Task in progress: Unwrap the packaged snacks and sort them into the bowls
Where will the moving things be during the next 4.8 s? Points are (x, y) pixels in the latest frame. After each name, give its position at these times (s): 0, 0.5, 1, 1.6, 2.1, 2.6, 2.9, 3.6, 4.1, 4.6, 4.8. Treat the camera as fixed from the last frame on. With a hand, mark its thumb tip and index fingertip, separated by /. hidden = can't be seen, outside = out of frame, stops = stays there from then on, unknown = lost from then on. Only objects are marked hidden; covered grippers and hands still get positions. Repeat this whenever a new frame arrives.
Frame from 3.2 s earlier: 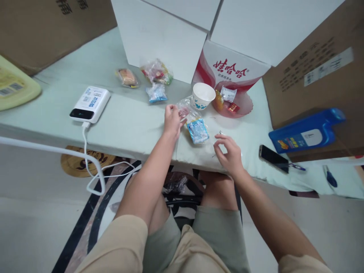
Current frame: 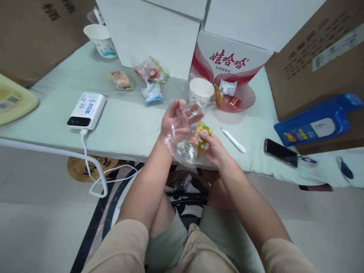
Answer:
yellow and blue snack packet: (201, 136) (256, 108) (249, 102) (244, 98) (244, 101) stops
clear plastic wrap: (182, 144) (177, 128) (177, 120) (177, 120) (176, 121) (181, 130) (194, 131) (198, 136) (193, 137) (196, 141) (206, 137)
left hand: (176, 98)/(186, 102) (153, 94)/(162, 92) (160, 92)/(166, 91) (166, 91)/(172, 93) (163, 88)/(172, 93) (162, 95)/(165, 104) (173, 105)/(171, 110) (176, 118)/(174, 107) (174, 121)/(175, 110) (176, 121)/(175, 122) (181, 114)/(176, 116)
right hand: (198, 132)/(197, 131) (251, 111)/(254, 108) unknown

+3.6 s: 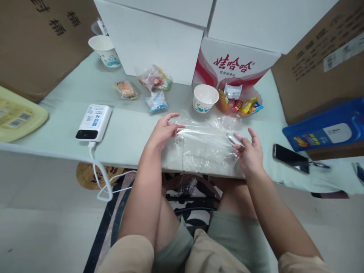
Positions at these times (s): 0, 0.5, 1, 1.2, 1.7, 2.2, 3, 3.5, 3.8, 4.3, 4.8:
clear plastic wrap: (205, 144) (199, 145) (203, 150) (214, 148) (213, 152) (203, 159) (204, 155) (208, 145) (211, 147) (205, 156) (207, 147)
left hand: (182, 127)/(180, 116) (180, 131)/(180, 119) (182, 131)/(181, 132) (188, 126)/(183, 128) (192, 133)/(186, 131) (192, 131)/(190, 131) (184, 112)/(190, 121) (206, 137)/(206, 135) (204, 137)/(204, 134) (200, 135)/(202, 138) (204, 138)/(199, 118)
right hand: (240, 136)/(247, 129) (231, 147)/(239, 136) (237, 151)/(238, 154) (250, 146)/(251, 151) (243, 146)/(248, 140) (240, 162)/(244, 151) (210, 149)/(213, 150) (219, 143)/(218, 135) (225, 144)/(223, 143) (221, 160)/(215, 162) (216, 149)/(217, 142)

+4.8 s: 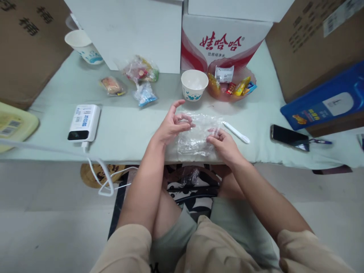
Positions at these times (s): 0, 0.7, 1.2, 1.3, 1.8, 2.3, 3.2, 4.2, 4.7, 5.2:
clear plastic wrap: (198, 135) (203, 127) (201, 132) (201, 131) (203, 119) (204, 113) hidden hidden hidden hidden
white utility knife: (236, 133) (236, 133) (236, 133) (236, 133) (236, 133) (236, 133) (236, 133) (236, 133) (236, 133) (231, 127)
blue and white snack packet: (146, 96) (146, 96) (146, 96) (146, 96) (146, 96) (146, 96) (146, 96) (150, 100) (199, 125) (192, 115)
clear plastic wrap: (146, 93) (146, 93) (146, 93) (146, 93) (146, 93) (146, 93) (146, 93) (150, 99) (200, 124) (193, 117)
left hand: (193, 125)/(187, 106) (194, 127)/(195, 119) (192, 136)/(195, 116) (190, 134)/(192, 111) (206, 132)/(205, 114) (194, 117)/(193, 110) (185, 112)/(186, 114) unknown
right hand: (207, 136)/(209, 129) (217, 131)/(216, 124) (209, 137)/(218, 121) (209, 135)/(217, 124) (205, 131)/(209, 131) (204, 115)/(212, 115) unknown

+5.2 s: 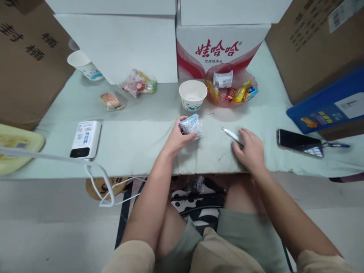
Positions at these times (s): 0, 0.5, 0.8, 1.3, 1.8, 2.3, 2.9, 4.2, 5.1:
white utility knife: (233, 136) (214, 139) (204, 142) (228, 135) (236, 131) stops
blue and white snack packet: (191, 126) (194, 128) (183, 121) (192, 137) (193, 142) (200, 143) (192, 146) (191, 143) (246, 63)
clear plastic wrap: (193, 127) (196, 130) (186, 122) (196, 138) (200, 142) (208, 145) (211, 150) (178, 147) (192, 139)
left hand: (197, 135)/(189, 120) (201, 141)/(195, 120) (188, 133)/(181, 114) (193, 131)/(194, 128) (188, 142)/(186, 128) (187, 132)/(186, 132) (183, 140)/(183, 137) (164, 116)/(162, 130) (163, 113)/(162, 121)
right hand: (233, 142)/(233, 133) (217, 144)/(212, 146) (202, 151)/(201, 153) (218, 148)/(221, 135) (215, 142)/(220, 140) (222, 144)/(228, 147) (219, 157)/(222, 145) (191, 152)/(184, 137) (244, 63)/(250, 48)

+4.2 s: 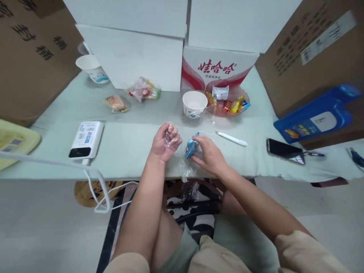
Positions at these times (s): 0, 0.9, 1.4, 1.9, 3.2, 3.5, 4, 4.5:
blue and white snack packet: (192, 147) (241, 81) (236, 88) hidden (246, 100) stops
clear plastic wrap: (181, 150) (193, 142) (193, 142) (194, 143) (196, 147) (199, 152) (205, 160) (203, 165)
left hand: (171, 120)/(169, 133) (169, 118)/(167, 125) (169, 118)/(168, 126) (170, 118)/(169, 126) (178, 182)/(186, 161) (183, 185)/(187, 171) (183, 175)/(181, 174) (173, 157)/(171, 165)
right hand: (192, 156)/(187, 141) (239, 81)/(244, 69) (237, 91)/(238, 86) unknown

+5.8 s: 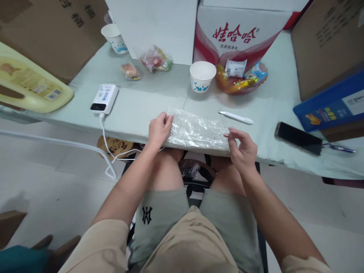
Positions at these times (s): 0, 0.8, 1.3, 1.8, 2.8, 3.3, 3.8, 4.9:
clear plastic wrap: (197, 130) (197, 138) (201, 136) (198, 123) (202, 134) (200, 133) (196, 139) (205, 166)
left hand: (171, 116)/(166, 124) (179, 129)/(174, 126) (181, 119)/(180, 119) (188, 106)/(189, 108) (192, 121)/(193, 119) (190, 117)/(189, 117) (191, 118)/(189, 117) (186, 178)/(192, 160)
right hand: (230, 136)/(228, 133) (225, 144)/(218, 141) (225, 157)/(231, 140) (200, 129)/(201, 129) (215, 134)/(219, 128) (221, 147)/(225, 137) (212, 167)/(207, 166) (216, 184)/(210, 171)

